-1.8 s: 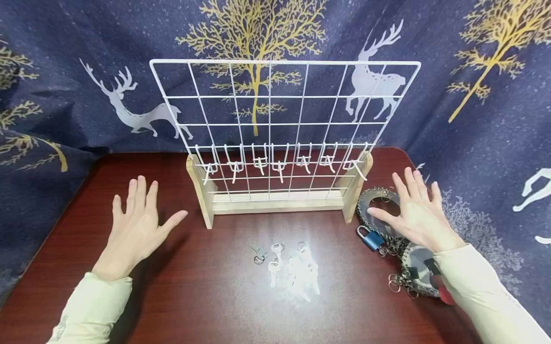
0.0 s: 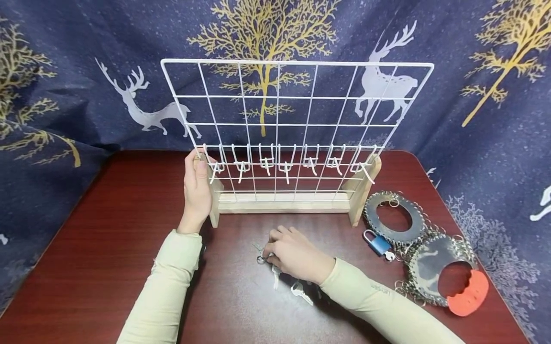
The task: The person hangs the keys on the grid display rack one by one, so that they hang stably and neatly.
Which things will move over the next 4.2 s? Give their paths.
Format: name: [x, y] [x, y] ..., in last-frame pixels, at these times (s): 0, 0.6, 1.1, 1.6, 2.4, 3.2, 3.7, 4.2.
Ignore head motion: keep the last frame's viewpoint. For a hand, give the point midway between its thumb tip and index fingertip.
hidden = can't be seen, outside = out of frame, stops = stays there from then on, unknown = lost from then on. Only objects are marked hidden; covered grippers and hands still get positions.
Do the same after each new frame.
small dark metal key on ring: [261, 255] [259, 251] [253, 249] [233, 225] [214, 194] [211, 191] [213, 186] [217, 182]
left hand: [201, 155] [204, 159] [208, 166] stops
right hand: [265, 262] [264, 260] [253, 248] [233, 224] [216, 193] [214, 189] [219, 190] [234, 215]

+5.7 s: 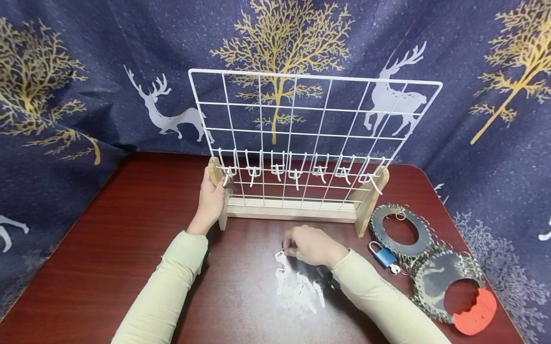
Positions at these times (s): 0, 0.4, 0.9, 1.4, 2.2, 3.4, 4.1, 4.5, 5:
silver key on ring: [282, 257] [281, 255] [273, 242] [266, 226] [252, 204] [250, 195] [253, 187] stops
right hand: [285, 252] [279, 247] [271, 238] [266, 220] [255, 200] [251, 190] [255, 210] [270, 256] [280, 269]

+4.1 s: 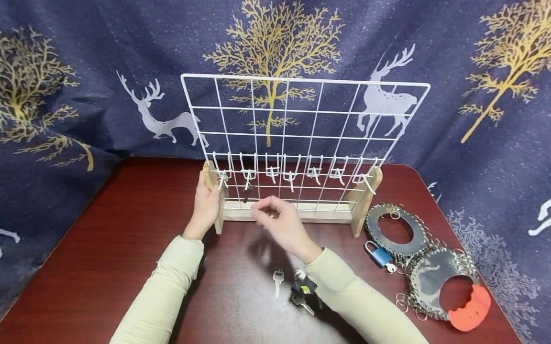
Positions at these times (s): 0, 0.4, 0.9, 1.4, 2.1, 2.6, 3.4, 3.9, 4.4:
silver key on ring: [278, 282] [278, 282] [278, 282] [277, 282] [276, 276] [268, 252] [270, 208] [275, 199] [275, 192]
right hand: [250, 213] [267, 259] [277, 271] [281, 275] [277, 266] [271, 253] [271, 206] [275, 193] [276, 186]

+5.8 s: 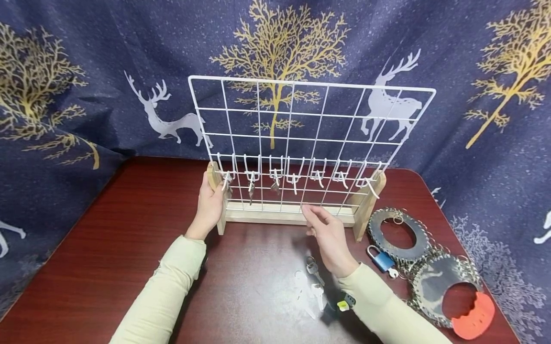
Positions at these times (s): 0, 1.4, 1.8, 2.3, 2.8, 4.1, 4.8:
silver key on ring: [301, 283] [301, 283] [302, 283] [302, 283] [300, 281] [294, 245] [301, 213]
right hand: [302, 209] [296, 282] [298, 281] [298, 281] [298, 278] [295, 239] [305, 207]

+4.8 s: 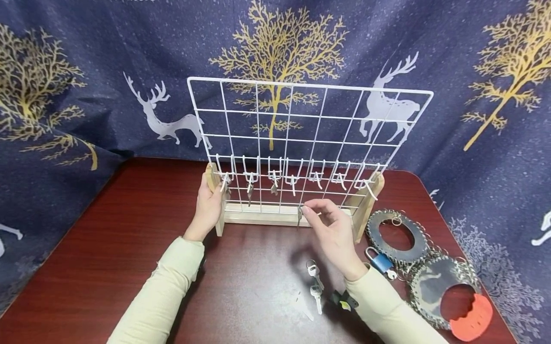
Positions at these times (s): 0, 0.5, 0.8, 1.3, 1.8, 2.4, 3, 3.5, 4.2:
silver key on ring: [300, 214] [292, 209] [291, 207] [293, 194] stops
right hand: [304, 208] [298, 202] [298, 200] [301, 199] [309, 220] [311, 266] stops

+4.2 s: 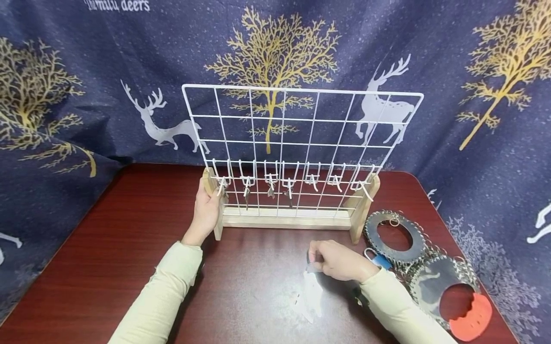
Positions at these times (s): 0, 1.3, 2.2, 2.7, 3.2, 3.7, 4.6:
silver key on larger ring: [309, 268] [306, 260] [310, 220] [313, 213] [312, 204] stops
right hand: [311, 267] [306, 249] [317, 216] [319, 206] [321, 200] [322, 197] [322, 195]

